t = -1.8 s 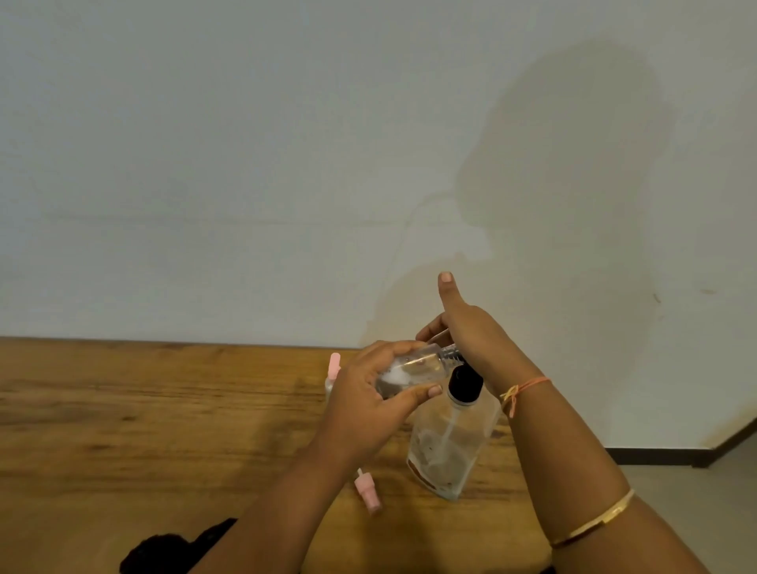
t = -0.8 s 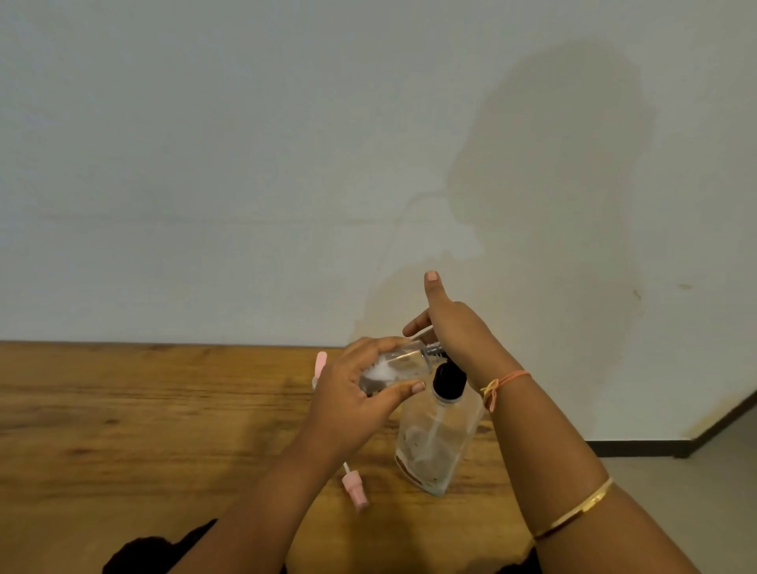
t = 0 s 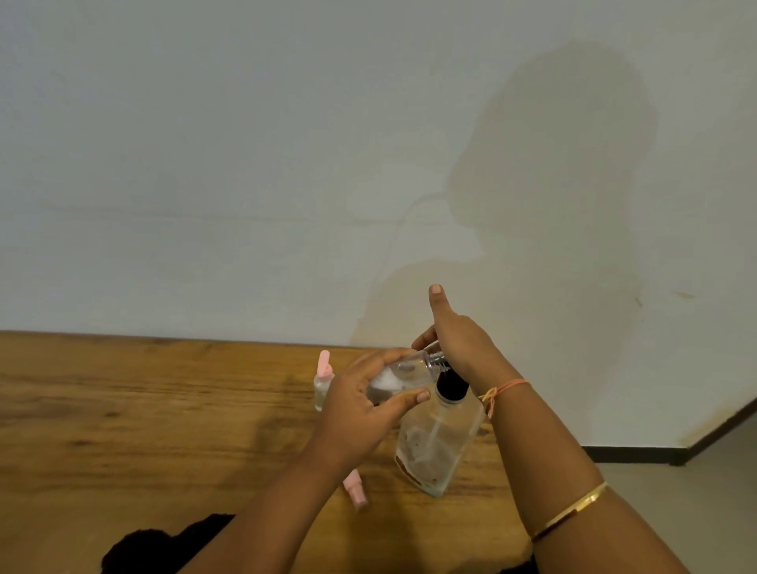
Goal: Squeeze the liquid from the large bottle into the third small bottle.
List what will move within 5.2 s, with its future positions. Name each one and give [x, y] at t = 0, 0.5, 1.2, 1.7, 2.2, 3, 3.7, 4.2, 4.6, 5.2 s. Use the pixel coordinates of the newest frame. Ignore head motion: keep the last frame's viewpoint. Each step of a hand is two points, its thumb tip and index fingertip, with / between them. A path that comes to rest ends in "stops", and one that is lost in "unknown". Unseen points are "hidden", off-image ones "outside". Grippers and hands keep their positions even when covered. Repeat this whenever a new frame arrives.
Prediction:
right hand: [435, 282]/[409, 350] [436, 280]/[412, 346] [431, 268]/[400, 335] [429, 275]/[402, 344] [434, 277]/[402, 346] [434, 284]/[408, 355] [424, 289]/[403, 356] [430, 288]/[406, 355] stops

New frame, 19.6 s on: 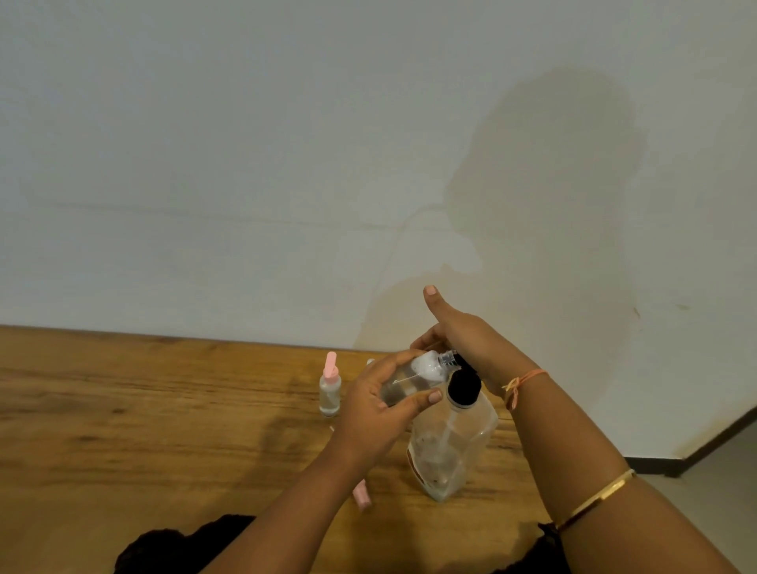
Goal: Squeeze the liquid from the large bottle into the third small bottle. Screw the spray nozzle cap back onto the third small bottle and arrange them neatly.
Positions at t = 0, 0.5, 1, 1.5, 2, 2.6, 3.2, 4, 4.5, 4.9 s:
small clear plastic bottle: [412, 376] [413, 378] [412, 378] [415, 380] [399, 377] [381, 395] [345, 404] [340, 408] [318, 401] [314, 401]
large clear bottle with black pump: [452, 437] [453, 435] [452, 434] [454, 434] [451, 437] [464, 448] [477, 477] [473, 457] stops
pink spray nozzle cap with tube: [361, 494] [361, 494] [361, 494] [361, 494] [361, 494] [361, 494] [361, 494] [358, 469] [407, 422] [402, 424]
left hand: [444, 391]/[432, 350] [443, 391]/[435, 352] [441, 392]/[435, 353] [444, 393]/[438, 354] [430, 395]/[414, 351] [411, 410]/[381, 363] [376, 419]/[343, 380] [369, 425]/[343, 389] [345, 414]/[323, 388] [338, 415]/[314, 386]
right hand: [427, 285]/[408, 352] [428, 287]/[411, 354] [428, 292]/[412, 358] [432, 295]/[417, 356] [414, 299]/[410, 348] [438, 285]/[431, 332] [470, 370]/[478, 349] [363, 487]/[353, 475] [389, 417]/[384, 398] [387, 425]/[377, 406]

